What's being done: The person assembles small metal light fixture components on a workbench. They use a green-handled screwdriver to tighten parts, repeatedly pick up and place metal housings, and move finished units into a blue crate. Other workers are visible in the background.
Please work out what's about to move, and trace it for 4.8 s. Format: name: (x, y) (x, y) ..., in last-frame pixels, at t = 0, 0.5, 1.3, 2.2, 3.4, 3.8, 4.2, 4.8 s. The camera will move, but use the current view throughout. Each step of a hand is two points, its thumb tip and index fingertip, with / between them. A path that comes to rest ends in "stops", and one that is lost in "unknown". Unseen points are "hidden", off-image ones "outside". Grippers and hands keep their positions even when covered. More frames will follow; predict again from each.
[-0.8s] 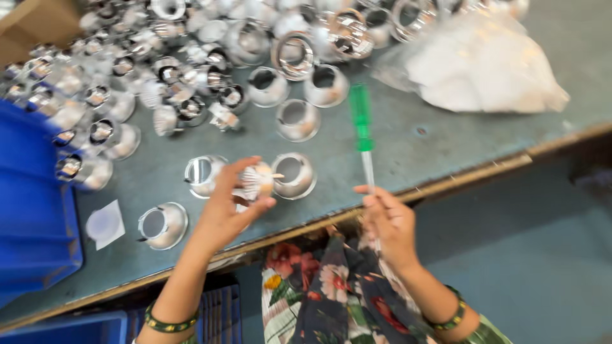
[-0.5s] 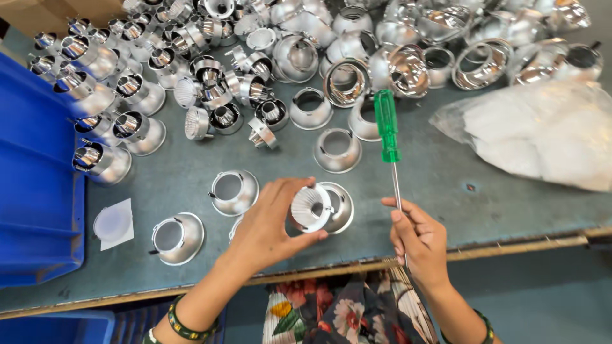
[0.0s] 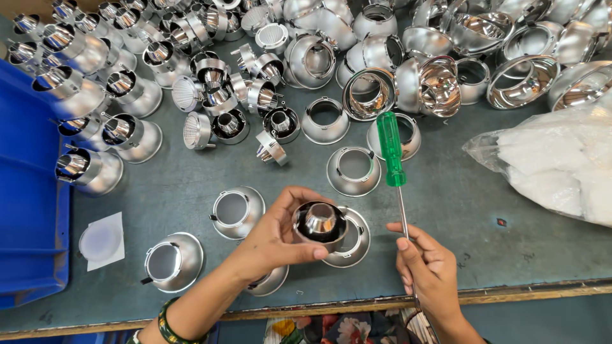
green-handled screwdriver: (399, 196) (401, 200) (392, 206) (395, 210) (401, 204) (401, 205) (421, 221) (479, 271)
chrome reflector insert with ribbed lens: (319, 225) (308, 217) (347, 235) (343, 240) (351, 236) (352, 238) (357, 233) (369, 247)
silver cone housing: (347, 238) (347, 238) (344, 245) (341, 247) hidden hidden hidden (364, 260)
left hand: (325, 255)/(322, 196) (318, 228)/(323, 185) (349, 271)/(351, 203) (349, 278)/(345, 207) (365, 265)/(354, 213) (362, 267)/(350, 216) (372, 266)/(360, 208) (391, 276)/(356, 217)
right hand: (400, 241)/(388, 227) (390, 245)/(391, 226) (390, 254)/(387, 234) (393, 259)/(390, 238) (401, 253)/(397, 233) (400, 254)/(396, 234) (423, 271)/(418, 250) (510, 333)/(505, 300)

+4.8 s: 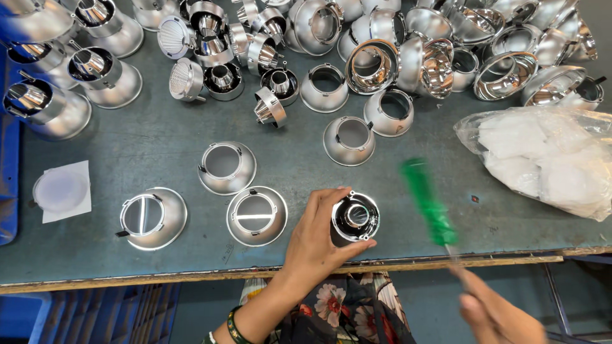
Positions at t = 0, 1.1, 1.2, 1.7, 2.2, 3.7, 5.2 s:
green-handled screwdriver: (447, 245) (408, 251) (414, 255) (405, 264) (384, 258) (427, 267) (412, 255)
chrome reflector insert with ribbed lens: (356, 216) (353, 215) (354, 215) (357, 179) (457, 206) (373, 216) (360, 204)
silver cone housing: (351, 227) (347, 229) (349, 227) (358, 192) hidden (369, 225) (355, 218)
left hand: (373, 244)/(345, 188) (360, 249)/(346, 183) (352, 250)/(351, 182) (375, 242)/(346, 178) (475, 270)/(468, 191) (388, 240)/(365, 186) (371, 235)/(352, 177)
right hand: (468, 297)/(466, 269) (429, 300)/(429, 274) (439, 303)/(439, 277) (435, 309)/(430, 283) (422, 309)/(415, 286) (449, 319)/(452, 292) (433, 307)/(431, 278)

